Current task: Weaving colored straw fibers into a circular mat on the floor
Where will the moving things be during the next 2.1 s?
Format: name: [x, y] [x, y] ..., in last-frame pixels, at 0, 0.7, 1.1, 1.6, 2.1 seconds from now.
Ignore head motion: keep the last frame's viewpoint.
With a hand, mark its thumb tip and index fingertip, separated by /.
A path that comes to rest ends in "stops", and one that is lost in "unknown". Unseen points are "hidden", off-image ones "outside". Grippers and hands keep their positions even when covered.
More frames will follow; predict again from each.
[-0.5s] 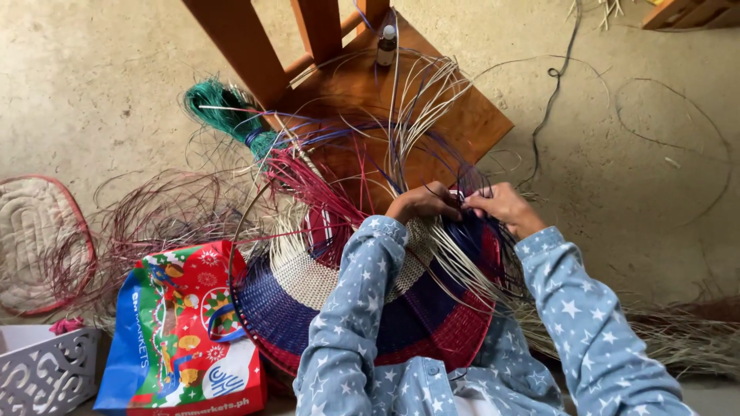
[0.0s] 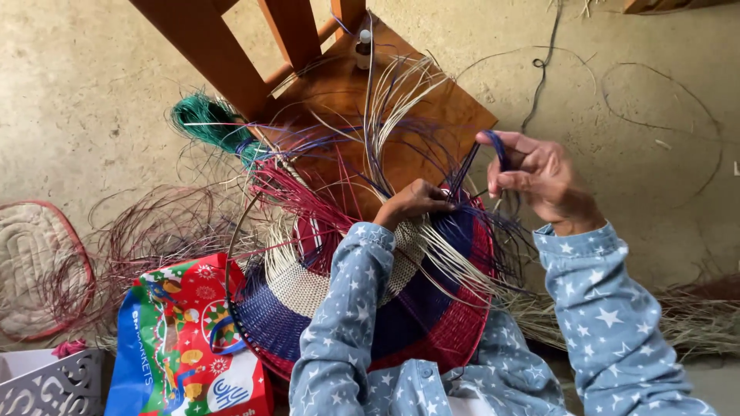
bunch of dark blue straw fibers: [488, 148] [472, 163] [472, 157] [470, 165] [471, 168]
right hand: [496, 181]/[484, 138] [454, 200]/[457, 192] [461, 192]/[472, 195] [458, 199]/[461, 210] [456, 188]/[459, 189]

